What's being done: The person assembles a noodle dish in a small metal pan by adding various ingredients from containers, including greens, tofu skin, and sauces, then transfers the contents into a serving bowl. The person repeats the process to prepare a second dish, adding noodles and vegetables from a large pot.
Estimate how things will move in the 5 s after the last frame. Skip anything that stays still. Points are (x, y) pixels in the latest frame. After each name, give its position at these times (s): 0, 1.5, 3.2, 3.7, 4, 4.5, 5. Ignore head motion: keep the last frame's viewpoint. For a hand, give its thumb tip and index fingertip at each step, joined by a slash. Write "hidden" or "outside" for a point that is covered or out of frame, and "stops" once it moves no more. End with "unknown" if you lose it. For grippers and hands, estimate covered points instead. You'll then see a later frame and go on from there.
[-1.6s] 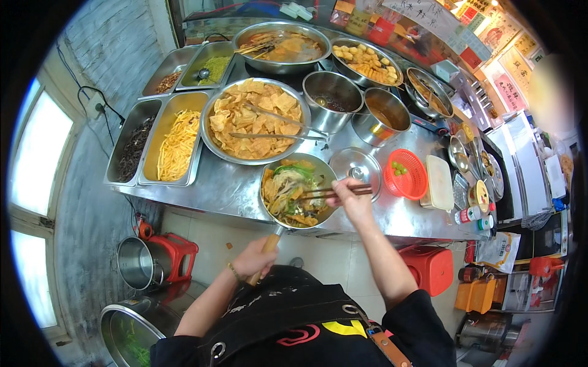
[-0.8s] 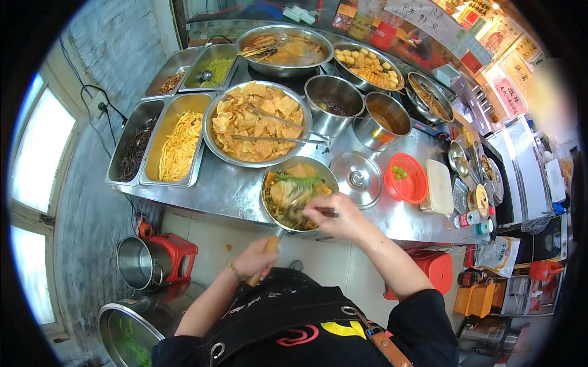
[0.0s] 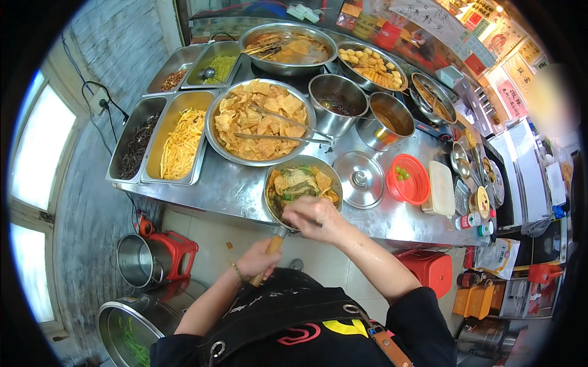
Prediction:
small metal saucepan with wooden handle: (303, 193) (297, 192) (290, 202) (306, 194) (311, 190) (309, 195) (312, 204)
pair of dark wooden chopsticks: (306, 217) (326, 202) hidden (393, 176) (345, 184) (352, 192) (343, 208)
round steel lid: (358, 179) (358, 179) (357, 177) (357, 163) stops
red plastic basket with limes: (408, 180) (408, 180) (408, 180) (405, 168) stops
left hand: (280, 257)/(281, 252) (278, 256)/(278, 251) (263, 270)/(264, 263) (277, 258)/(278, 252) (282, 253)/(281, 247) (281, 257)/(280, 251) (282, 264)/(278, 260)
right hand: (293, 213)/(292, 209) (310, 202)/(305, 199) (349, 199)/(351, 201) (395, 157)/(389, 172) (358, 177)/(354, 179) (355, 183)/(352, 185) (357, 199)/(349, 202)

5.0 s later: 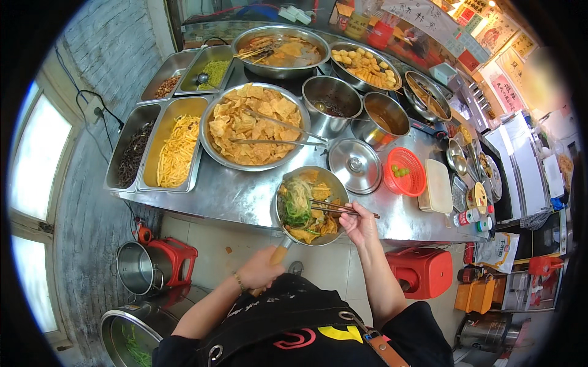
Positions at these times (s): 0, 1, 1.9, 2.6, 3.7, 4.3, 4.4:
small metal saucepan with wooden handle: (311, 206) (303, 204) (292, 203) stops
pair of dark wooden chopsticks: (342, 209) (316, 218) (317, 211) stops
steel pot of brown sauce: (382, 120) (382, 120) (382, 120) (396, 132) (405, 129) stops
right hand: (356, 200)/(348, 204) (319, 227)/(314, 219) (382, 102)/(379, 105) (370, 111)/(374, 114) (359, 132)/(358, 130) (363, 122)/(365, 119) (363, 121)/(365, 119)

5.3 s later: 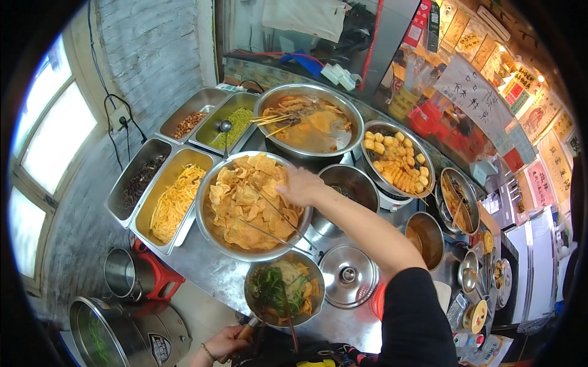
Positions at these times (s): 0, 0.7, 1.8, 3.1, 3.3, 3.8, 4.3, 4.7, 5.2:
small metal saucepan with wooden handle: (284, 288) (285, 288) (269, 305) outside outside hidden hidden hidden hidden
pair of dark wooden chopsticks: (288, 317) (288, 317) (314, 289) outside outside outside outside stops
left hand: (250, 344)/(252, 340) (247, 344)/(248, 340) (277, 365)/(273, 364) outside outside unknown
right hand: (278, 187)/(293, 168) (281, 187)/(292, 172) (318, 289)/(314, 291) outside unknown

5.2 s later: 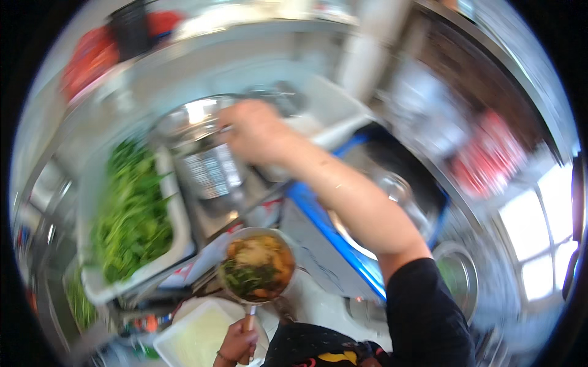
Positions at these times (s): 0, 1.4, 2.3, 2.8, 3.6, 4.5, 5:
small metal saucepan with wooden handle: (256, 265) outside outside outside outside outside outside
steel serving bowl: (200, 119) outside hidden hidden hidden hidden hidden
left hand: (257, 333)/(254, 334) outside outside stops
right hand: (230, 140)/(227, 135) outside unknown

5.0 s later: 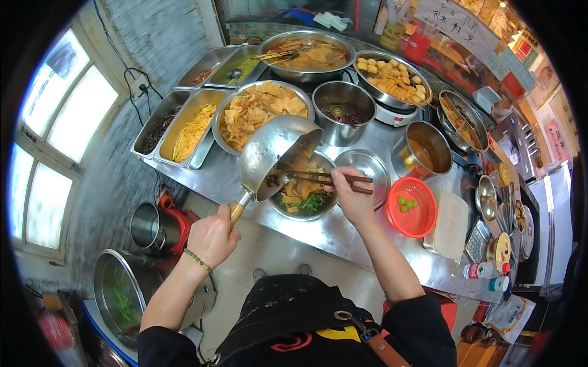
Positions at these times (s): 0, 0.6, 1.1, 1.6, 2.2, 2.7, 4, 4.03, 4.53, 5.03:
small metal saucepan with wooden handle: (278, 156) (271, 153) (276, 155) (287, 157) (285, 152) (287, 153) (207, 164) (199, 163) (166, 128) (171, 125)
pair of dark wooden chopsticks: (329, 181) (319, 180) (325, 181) (346, 183) (332, 182) (329, 190) (185, 155) stops
metal tongs: (272, 123) (272, 123) (272, 123) (272, 123) (272, 123) (272, 123) (272, 123) (272, 123) (280, 107) (328, 62)
left hand: (233, 227)/(224, 218) (231, 228)/(223, 220) (234, 230)/(225, 222) (239, 229)/(231, 221) (243, 228)/(236, 220) (245, 227)/(237, 220) (216, 252)/(216, 248) (208, 249)/(208, 245) (162, 196)/(163, 192) (163, 183)/(163, 181)
right hand: (331, 171)/(326, 170) (321, 173)/(314, 171) (331, 183)/(327, 174) (341, 180)/(338, 172) (329, 184)/(326, 177) (330, 190)/(328, 181) (261, 171)/(254, 152) (268, 153)/(265, 135) (305, 124)/(309, 105) (348, 65)/(352, 62)

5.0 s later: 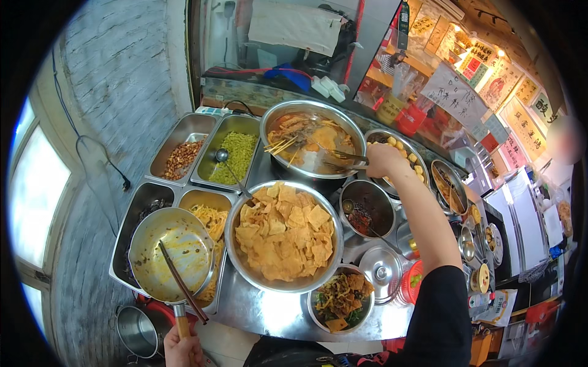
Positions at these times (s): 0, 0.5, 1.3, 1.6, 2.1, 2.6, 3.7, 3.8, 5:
small metal saucepan with wooden handle: (172, 254) (174, 252) (181, 253) (183, 252) stops
metal tongs: (349, 161) (356, 159) (338, 162) (341, 162) (339, 164) (329, 159) (352, 168) (348, 166) (337, 166)
right hand: (374, 169)/(374, 162) (383, 162)/(380, 158) (363, 162)/(360, 156) (368, 162)/(365, 157) (365, 160)/(362, 156) (352, 158)/(350, 155) (356, 170)/(363, 178) (351, 168)/(356, 178) (356, 166)/(356, 159)

